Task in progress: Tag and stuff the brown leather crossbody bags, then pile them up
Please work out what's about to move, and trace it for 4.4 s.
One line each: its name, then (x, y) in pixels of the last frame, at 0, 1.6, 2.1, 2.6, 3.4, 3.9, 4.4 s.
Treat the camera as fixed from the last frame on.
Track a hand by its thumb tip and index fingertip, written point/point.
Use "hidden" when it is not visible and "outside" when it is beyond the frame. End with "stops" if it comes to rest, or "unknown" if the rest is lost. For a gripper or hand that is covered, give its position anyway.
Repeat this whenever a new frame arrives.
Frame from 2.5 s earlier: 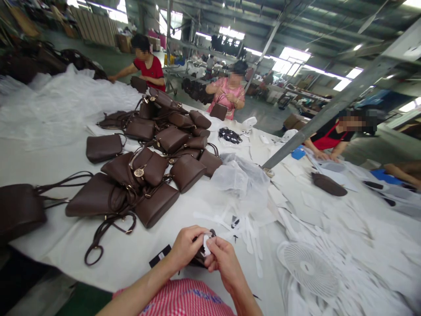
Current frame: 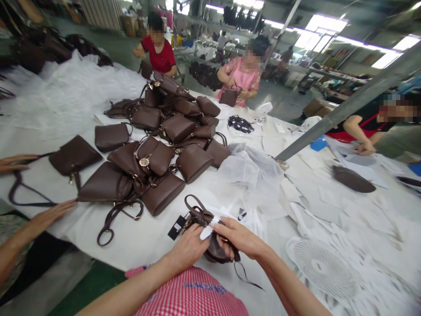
brown leather crossbody bag: (212, 241) (212, 233) (218, 236) (221, 238) (234, 238) (238, 241) (226, 241)
left hand: (211, 242)/(214, 243) (208, 254)/(206, 256) (213, 250)/(211, 248) (214, 240)/(215, 239) unknown

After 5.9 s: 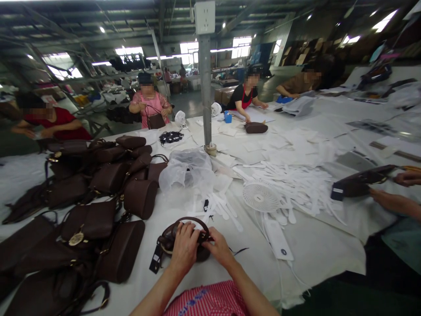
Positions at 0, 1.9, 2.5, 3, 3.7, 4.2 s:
brown leather crossbody bag: (184, 241) (171, 242) (177, 245) (181, 250) (188, 258) (185, 264)
left hand: (195, 241)/(202, 232) (189, 234)/(193, 236) (175, 239)/(181, 234) (182, 243)/(184, 246) (174, 249)/(176, 250) (166, 248)/(174, 239)
right hand: (204, 243)/(201, 235) (191, 247)/(193, 220) (188, 242)/(192, 241) (197, 249)/(196, 244) (206, 250)/(208, 248) (211, 249)/(208, 247)

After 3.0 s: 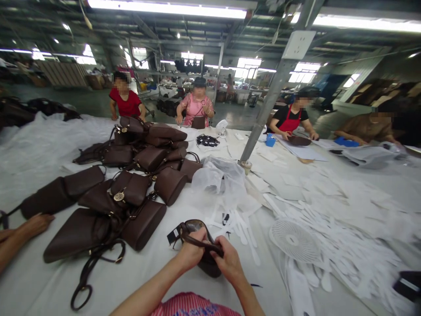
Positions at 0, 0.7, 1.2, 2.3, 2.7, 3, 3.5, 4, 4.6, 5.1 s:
brown leather crossbody bag: (201, 248) (205, 258) (203, 263) (192, 266) (198, 263) (207, 262) (212, 258) (217, 263) stops
left hand: (205, 241)/(206, 245) (195, 243)/(196, 245) (194, 239)/(200, 234) (180, 253)/(187, 253) (189, 267)/(192, 252) (193, 273)/(197, 266) (200, 277)/(204, 268) (202, 273)/(208, 265) (207, 281)/(217, 266) (219, 297)/(221, 286)
right hand: (215, 254)/(216, 249) (223, 260)/(226, 259) (229, 262)/(226, 259) (209, 261)/(201, 250) (212, 244)/(204, 238) (216, 257)/(215, 260) (218, 257)/(214, 255) (220, 259)/(218, 258) (223, 261)/(220, 261) (229, 259)/(226, 261)

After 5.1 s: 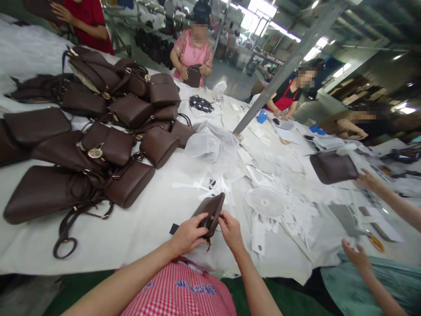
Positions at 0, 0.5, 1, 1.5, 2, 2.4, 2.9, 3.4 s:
brown leather crossbody bag: (207, 218) (210, 215) (209, 218) (208, 219) (207, 220) (209, 226) (209, 231) (210, 233)
left hand: (208, 244)/(209, 236) (194, 223)/(201, 222) (201, 219)/(205, 218) (194, 216)/(198, 220) (192, 219)/(195, 221) (194, 226)/(199, 223) (194, 226)/(198, 223) (197, 227)/(199, 225)
right hand: (218, 217)/(215, 218) (212, 210)/(214, 212) (207, 211)/(210, 211) (209, 213)/(211, 216) (206, 214)/(209, 217) (208, 215)/(213, 217) (203, 220)/(207, 223) (206, 223)/(209, 226)

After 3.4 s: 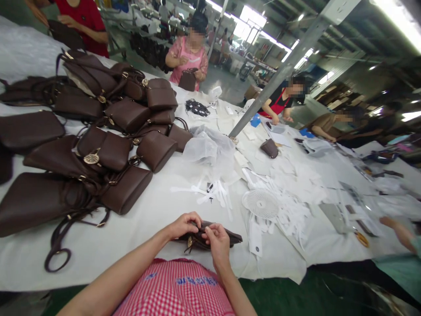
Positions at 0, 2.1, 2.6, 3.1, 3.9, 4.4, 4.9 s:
brown leather crossbody bag: (209, 238) (263, 158) stops
brown leather crossbody bag: (128, 190) (128, 193) (139, 198) (185, 240) (175, 225) (178, 224) (181, 224)
black hang tag with string: hidden hidden hidden (210, 188) (210, 188) (208, 190) (236, 185)
left hand: (197, 232)/(199, 230) (108, 200)/(104, 201) (126, 202)/(123, 203) (165, 259)/(165, 247) (151, 241)/(150, 232) unknown

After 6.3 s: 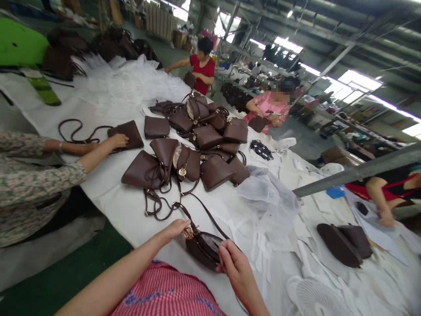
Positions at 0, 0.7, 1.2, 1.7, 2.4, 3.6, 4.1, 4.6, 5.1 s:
left hand: (193, 221)/(191, 228) (188, 226)/(193, 224) (192, 223)/(193, 225) (192, 234)/(199, 230) (187, 222)/(194, 223) (191, 227)/(191, 226) stops
right hand: (218, 247)/(218, 260) (202, 234)/(202, 241) (201, 232)/(202, 237) (199, 229)/(200, 233) (194, 227)/(190, 230) stops

